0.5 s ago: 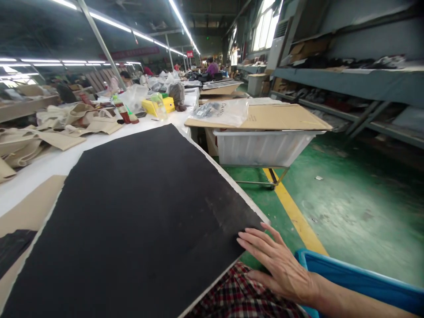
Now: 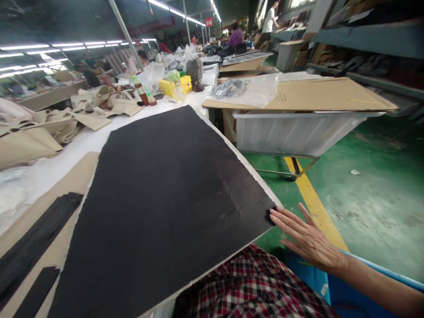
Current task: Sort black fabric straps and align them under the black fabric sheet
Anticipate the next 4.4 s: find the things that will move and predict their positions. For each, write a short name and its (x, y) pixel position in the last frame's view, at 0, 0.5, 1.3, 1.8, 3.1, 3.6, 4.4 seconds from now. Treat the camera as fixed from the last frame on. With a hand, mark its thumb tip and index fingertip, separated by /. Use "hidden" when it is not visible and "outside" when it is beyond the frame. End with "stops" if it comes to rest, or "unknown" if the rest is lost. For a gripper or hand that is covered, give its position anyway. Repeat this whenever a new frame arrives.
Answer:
large black fabric sheet: (166, 199) (174, 201) (183, 197) (181, 196) (171, 194) stops
right hand: (281, 237)/(270, 218) (284, 239)/(278, 221) outside outside/(139, 317) outside (168, 317)/outside outside

